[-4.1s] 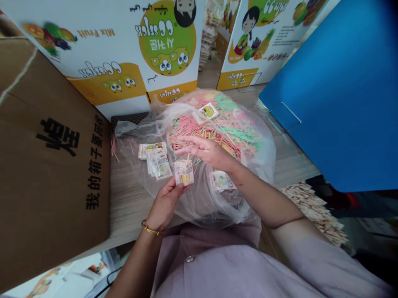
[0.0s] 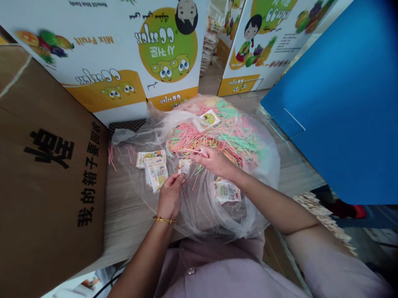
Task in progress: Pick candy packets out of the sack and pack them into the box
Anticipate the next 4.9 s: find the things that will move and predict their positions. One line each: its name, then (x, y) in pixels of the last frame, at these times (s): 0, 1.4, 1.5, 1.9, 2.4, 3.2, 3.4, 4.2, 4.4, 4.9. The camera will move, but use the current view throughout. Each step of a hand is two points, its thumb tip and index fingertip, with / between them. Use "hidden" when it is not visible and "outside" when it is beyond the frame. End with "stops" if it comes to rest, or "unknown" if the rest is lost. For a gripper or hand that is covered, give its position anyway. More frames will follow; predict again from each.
small printed candy packet: (184, 168) (193, 174) (193, 174) (191, 178) (187, 181) (181, 194) (178, 191) (161, 179) stops
bunch of pink candy sticks: (190, 151) (197, 162) (196, 166) (192, 179) (189, 183) hidden hidden hidden hidden hidden
left hand: (186, 173)/(183, 174) (190, 180)/(192, 178) (190, 180)/(192, 178) (187, 178)/(190, 175) (190, 184)/(189, 179) (185, 197)/(184, 189) (179, 197)/(179, 191) (184, 205)/(173, 187) (187, 203)/(175, 185) (206, 203)/(207, 183)
right hand: (189, 160)/(192, 161) (194, 147)/(190, 170) (188, 154)/(183, 170) (188, 161)/(179, 163) (189, 165)/(182, 165) (182, 187)/(183, 189) (177, 176)/(180, 178) (188, 158)/(189, 160) (229, 176)/(235, 176) (240, 175)/(237, 173)

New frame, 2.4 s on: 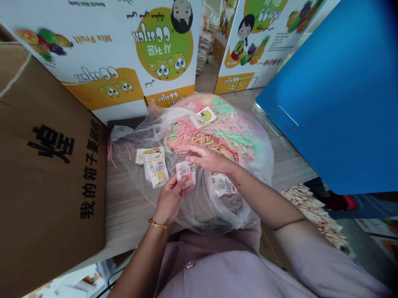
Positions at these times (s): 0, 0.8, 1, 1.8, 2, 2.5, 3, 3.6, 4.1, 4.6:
small printed candy packet: (185, 174) (180, 187) (177, 184) (160, 174) stops
small printed candy packet: hidden hidden hidden hidden (224, 182) (227, 180) (191, 178) (186, 177) (191, 170) (188, 169)
bunch of orange candy sticks: hidden hidden hidden hidden hidden hidden hidden (224, 147) (219, 147) (203, 157)
left hand: (188, 176)/(187, 173) (183, 190)/(182, 183) (177, 190)/(177, 185) (182, 198)/(172, 182) (185, 196)/(173, 180) (203, 194)/(204, 175) (195, 181)/(193, 179) (186, 180)/(187, 177) (189, 175)/(190, 177) (185, 176)/(187, 175)
right hand: (186, 158)/(179, 159) (180, 181)/(181, 183) (176, 170)/(179, 172) (186, 153)/(187, 155) (226, 170)/(232, 170) (236, 168)/(232, 167) (224, 150)/(225, 151) (226, 156)/(221, 153) (212, 144)/(214, 155) (194, 161)/(194, 158)

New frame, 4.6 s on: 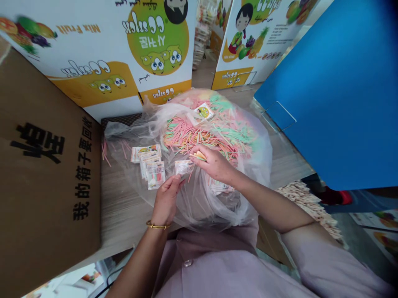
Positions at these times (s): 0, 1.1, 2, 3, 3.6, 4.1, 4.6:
small printed candy packet: (183, 168) (183, 170) (189, 172) (182, 175) (156, 178) stops
small printed candy packet: hidden hidden hidden hidden hidden (221, 180) (209, 166)
bunch of orange candy sticks: (199, 156) (190, 173) (195, 160) (182, 179) hidden hidden hidden
left hand: (181, 175)/(183, 173) (182, 176)/(182, 175) (183, 178)/(183, 174) (187, 180)/(185, 173) (180, 201)/(170, 184) (180, 194)/(170, 179) (197, 185)/(198, 177)
right hand: (190, 159)/(190, 156) (188, 176)/(185, 168) (190, 149)/(183, 163) (196, 134)/(182, 145) (153, 161)/(152, 159) (224, 174)/(227, 173) (224, 164)/(220, 167)

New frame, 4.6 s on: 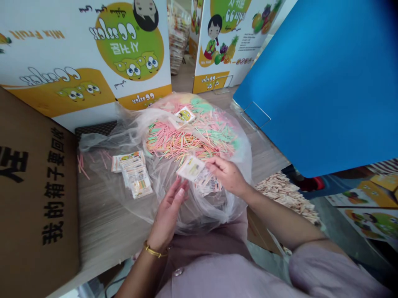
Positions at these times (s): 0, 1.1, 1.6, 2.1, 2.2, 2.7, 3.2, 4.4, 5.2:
small printed candy packet: (192, 169) (156, 187) (159, 184) (159, 176) (160, 175) (158, 169) (159, 170) (170, 180) (163, 178)
bunch of pink and green candy sticks: hidden hidden hidden (170, 132) (172, 130) (168, 162) (170, 163) (174, 164) (173, 161)
left hand: (181, 189)/(183, 181) (155, 184)/(155, 182) (156, 182)/(158, 186) (158, 175)/(158, 175) (158, 175)/(160, 174) (160, 172)/(160, 172) (161, 173)/(161, 173) (167, 178)/(171, 174) (156, 174)/(165, 170)
right hand: (206, 166)/(203, 169) (172, 142)/(170, 141) (160, 145)/(157, 144) (162, 131)/(164, 140) (164, 128)/(164, 136) (164, 168)/(159, 162) (167, 168)/(163, 160) (173, 171)/(168, 168) (166, 165)/(170, 169)

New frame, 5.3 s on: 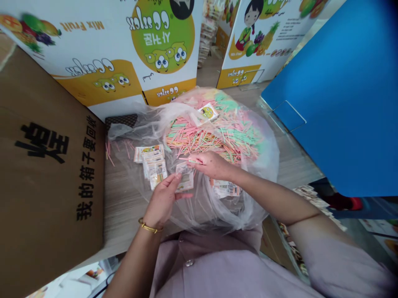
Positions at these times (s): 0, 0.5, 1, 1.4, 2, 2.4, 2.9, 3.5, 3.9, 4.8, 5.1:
small printed candy packet: (185, 177) (181, 171) (184, 169) (189, 179) (189, 179) (183, 175) (186, 181) (180, 177) (184, 174) (183, 177) (181, 177)
bunch of pink and green candy sticks: (192, 161) (195, 166) (205, 139) (197, 123) (206, 138) (206, 140) (131, 122) (190, 152) (188, 154) (183, 180) (182, 181)
left hand: (182, 173)/(186, 173) (183, 173)/(181, 174) (180, 175)/(180, 172) (185, 180)/(188, 177) (186, 180)/(189, 183) (179, 177)/(181, 175) (181, 184)/(183, 182) (177, 181)/(179, 179) (178, 179)/(180, 175) (177, 176)/(181, 171) (186, 182)/(187, 176)
right hand: (186, 163)/(185, 165) (187, 168)/(184, 161) (193, 140)/(198, 152) (197, 118)/(204, 139) (194, 137)/(198, 150) (196, 141)/(196, 148) (118, 128)/(122, 138) (175, 145)/(185, 168) (172, 147)/(179, 172) (175, 157)/(170, 166) (179, 169)/(175, 168)

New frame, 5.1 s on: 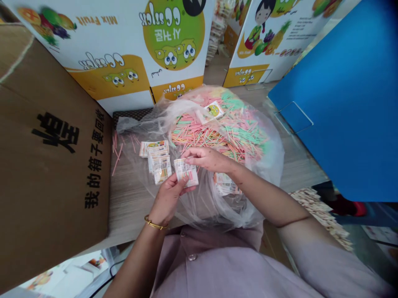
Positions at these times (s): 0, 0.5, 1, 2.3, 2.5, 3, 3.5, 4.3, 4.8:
small printed candy packet: (186, 172) (163, 170) stops
small printed candy packet: hidden hidden (227, 178) (202, 182) (211, 173) (230, 182) (229, 178) (235, 175) (234, 177)
left hand: (191, 176)/(193, 171) (183, 191)/(180, 178) (185, 189)/(179, 174) (202, 177)/(203, 176) (199, 178)/(196, 172) (231, 214)/(235, 199) (226, 199)/(231, 192) (231, 183)/(234, 166) (232, 186)/(229, 171)
right hand: (185, 163)/(181, 162) (165, 158)/(163, 158) (230, 173)/(231, 172) (202, 189)/(205, 185) (219, 175)/(222, 177) (236, 178)/(235, 168) (236, 182)/(233, 182) (239, 185)/(243, 183) (239, 180)/(243, 181)

